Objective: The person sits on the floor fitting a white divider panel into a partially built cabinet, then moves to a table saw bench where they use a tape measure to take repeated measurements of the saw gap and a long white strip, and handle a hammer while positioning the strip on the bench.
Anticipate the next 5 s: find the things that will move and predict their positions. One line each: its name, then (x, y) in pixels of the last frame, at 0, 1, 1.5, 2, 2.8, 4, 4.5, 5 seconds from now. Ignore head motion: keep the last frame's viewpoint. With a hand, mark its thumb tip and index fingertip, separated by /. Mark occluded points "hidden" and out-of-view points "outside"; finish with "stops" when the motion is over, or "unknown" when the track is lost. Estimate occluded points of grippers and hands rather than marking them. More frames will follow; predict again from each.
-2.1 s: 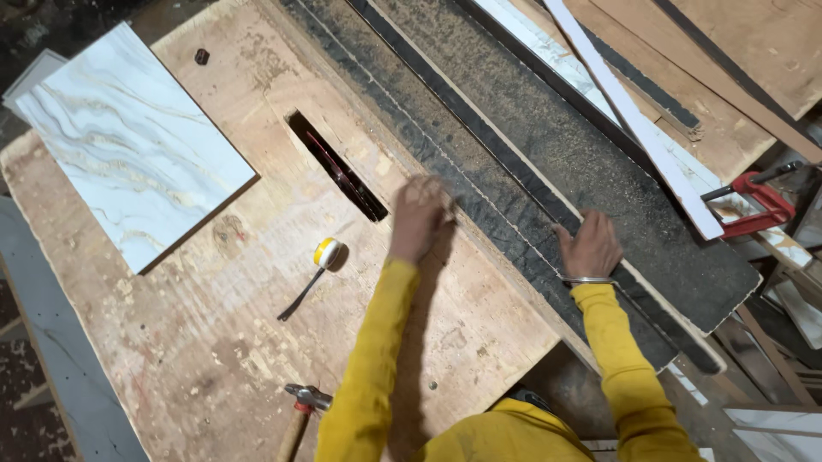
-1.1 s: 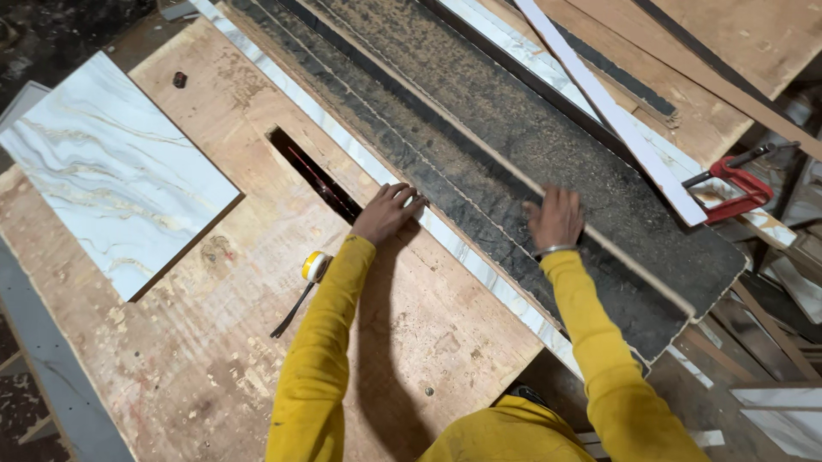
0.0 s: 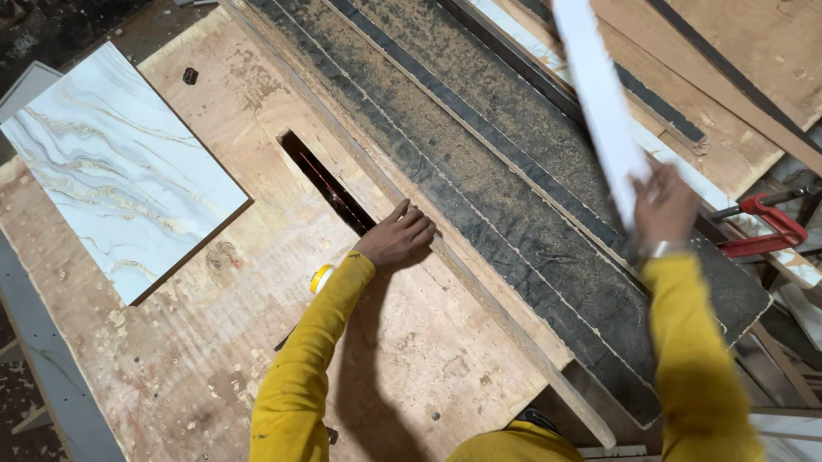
long marble-patterned strip: (392, 193) (390, 203) (389, 200) (391, 202) (389, 203) (403, 197) (402, 195) (407, 204)
long plain white strip: (597, 90) (388, 172) (398, 162) (408, 150) (386, 166) (405, 185) (400, 174) (405, 189)
left hand: (429, 244)/(436, 221) (436, 250)/(439, 227) (436, 250)/(438, 228) (436, 249)/(439, 228) (436, 250)/(438, 228) (415, 224)/(450, 216) (438, 234)/(455, 215) (359, 153)/(326, 140)
right hand: (631, 181)/(638, 177) (478, 270)/(487, 279) (462, 238)/(473, 246) (463, 222)/(472, 231) (450, 230)/(452, 241) (536, 317)/(553, 318) (532, 336)/(542, 301) (527, 333)/(528, 296)

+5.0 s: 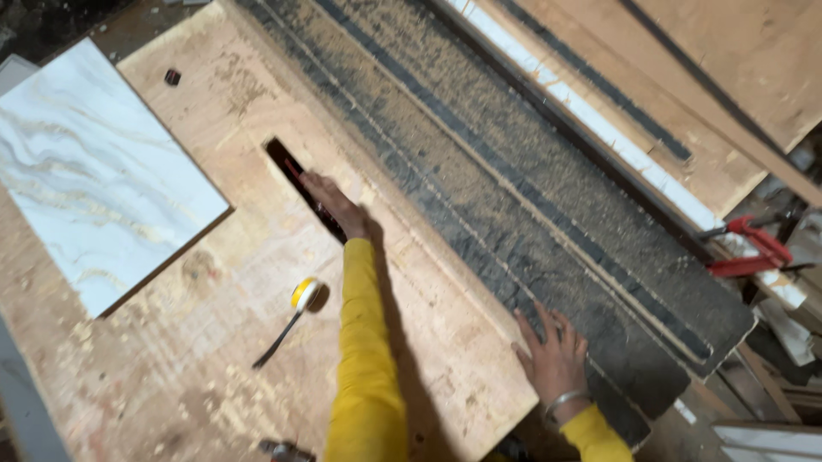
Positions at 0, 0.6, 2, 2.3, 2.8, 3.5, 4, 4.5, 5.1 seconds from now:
long marble-patterned strip: (390, 209) (390, 209) (390, 209) (390, 209) (390, 209) (390, 209) (367, 182) (378, 177) (384, 174)
long plain white strip: (389, 193) (389, 193) (389, 193) (389, 193) (389, 193) (389, 193) (362, 167) (377, 164) (382, 162)
yellow and white tape measure: (306, 294) (306, 294) (366, 281) (332, 272) (256, 289) (270, 283) (269, 281) (257, 288) (249, 289)
left hand: (347, 162)/(313, 148) (361, 196)/(345, 175) (365, 290)/(361, 264) (337, 272)/(337, 255) (266, 296)/(257, 275) (280, 288)/(267, 272) (281, 288)/(267, 275) (266, 291)/(252, 280) (265, 291)/(240, 281)
right hand: (515, 348)/(517, 311) (511, 336)/(523, 296) (393, 273)/(391, 265) (415, 234)/(418, 235) (415, 213)/(406, 203) (408, 196)/(405, 189) (412, 190)/(402, 161) (410, 191)/(411, 156) (402, 190)/(400, 162)

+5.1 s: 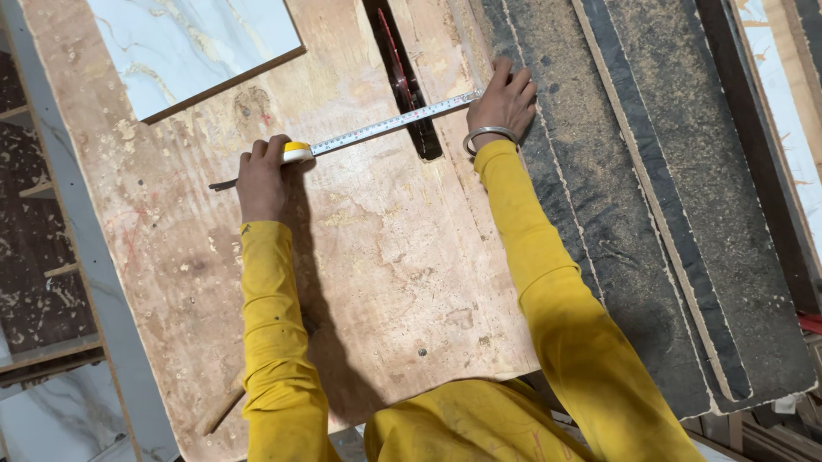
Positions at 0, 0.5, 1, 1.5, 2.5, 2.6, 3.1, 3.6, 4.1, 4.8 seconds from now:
long plain white strip: (489, 60) (487, 54) (484, 55) (484, 55) (484, 55) (484, 55) (491, 61) (491, 66) (494, 72) (494, 77)
yellow and white tape measure: (295, 153) (298, 152) (352, 151) (352, 29) (303, 64) (298, 63) (299, 67) (298, 69) stops
left hand: (310, 161)/(287, 140) (312, 162)/(291, 144) (368, 163)/(348, 152) (352, 44)/(340, 9) (296, 69)/(288, 38) (290, 70)/(280, 41) (293, 70)/(280, 43) (287, 73)/(279, 49) (274, 78)/(277, 51) (275, 78)/(275, 52)
right hand: (487, 101)/(500, 66) (485, 101)/(501, 64) (470, 105)/(463, 91) (420, 30)/(428, 23) (433, 29)/(436, 21) (452, 19)/(453, 10) (465, 8)/(466, 9) (463, 15)/(463, 12) (461, 15)/(460, 14) (454, 18)/(456, 13)

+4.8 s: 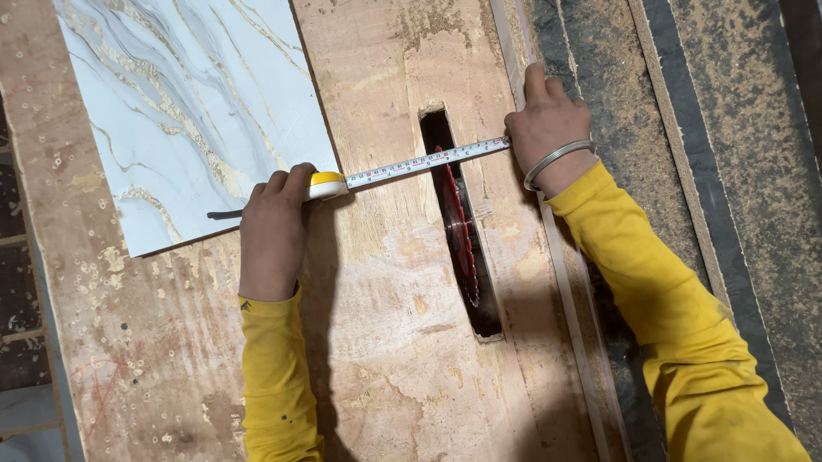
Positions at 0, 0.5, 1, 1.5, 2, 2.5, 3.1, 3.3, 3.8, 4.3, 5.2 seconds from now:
yellow and white tape measure: (325, 185) (336, 188) (333, 180) (300, 187) (301, 188) (302, 185) (289, 191) (289, 190) (322, 229) outside (395, 414)
left hand: (305, 198)/(309, 169) (325, 200)/(318, 172) (322, 192)/(316, 164) (295, 200)/(287, 168) (296, 201)/(286, 169) (301, 201)/(290, 168) (282, 205)/(275, 172) (280, 202)/(274, 172) (319, 242)/(297, 210) (492, 443)/(500, 415) outside
right hand: (515, 137)/(517, 132) (518, 145)/(524, 140) (526, 145)/(529, 129) (534, 143)/(538, 115) (538, 134)/(546, 115) (524, 139)/(526, 116) (518, 130)/(519, 115) (517, 129)/(518, 115) (593, 190)/(596, 126) (489, 449)/(494, 400) (517, 430)/(517, 392)

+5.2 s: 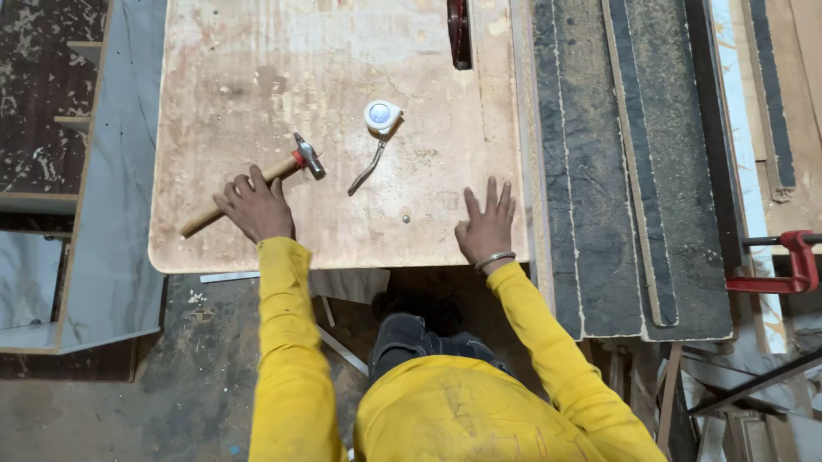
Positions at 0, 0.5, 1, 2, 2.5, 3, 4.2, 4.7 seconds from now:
yellow and white tape measure: (381, 117) (381, 117) (354, 142) (300, 192) (201, 106) (209, 104) stops
wooden-handled hammer: (254, 190) (390, 213) (479, 166) (316, 262) (299, 258) (337, 227) (417, 206) (395, 181)
left hand: (284, 166)/(251, 154) (421, 197)/(424, 218) (402, 139)/(394, 127) (322, 207)/(312, 190) (233, 117)/(228, 99) unknown
right hand: (465, 224)/(470, 190) (432, 241)/(437, 229) (457, 206)/(465, 212) (353, 264)/(355, 252) (356, 294)/(379, 283) (393, 271)/(420, 263) (447, 259)/(472, 261) (479, 221)/(527, 222)

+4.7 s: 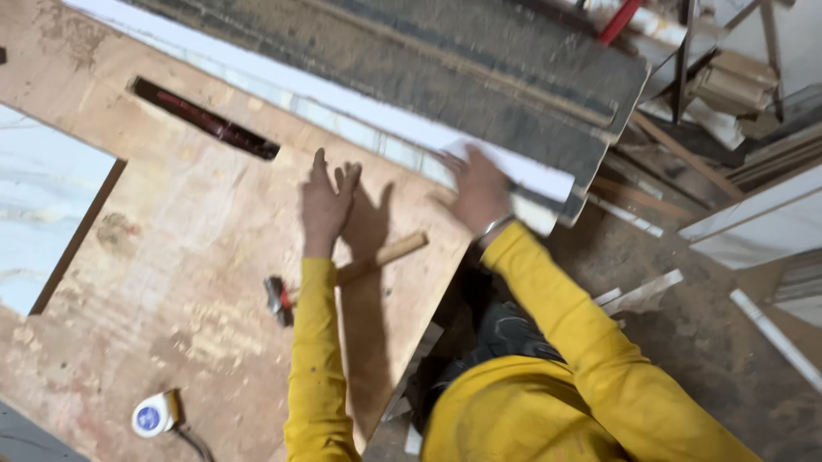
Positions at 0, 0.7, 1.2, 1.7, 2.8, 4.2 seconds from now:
long marble-patterned strip: (321, 118) (299, 110) (283, 103) (305, 126) (294, 120) (275, 109)
long plain white strip: (340, 99) (223, 85) (275, 123) (278, 142) (278, 151) (280, 89)
left hand: (352, 159)/(318, 143) (361, 154)/(306, 136) (372, 157)/(311, 139) (351, 169)/(319, 153) (346, 182)/(327, 169) (375, 148)/(318, 124)
right hand: (422, 206)/(448, 165) (404, 203)/(393, 173) (429, 212)/(426, 180) (425, 205)/(422, 202) (430, 207)/(433, 176) (472, 223)/(453, 179)

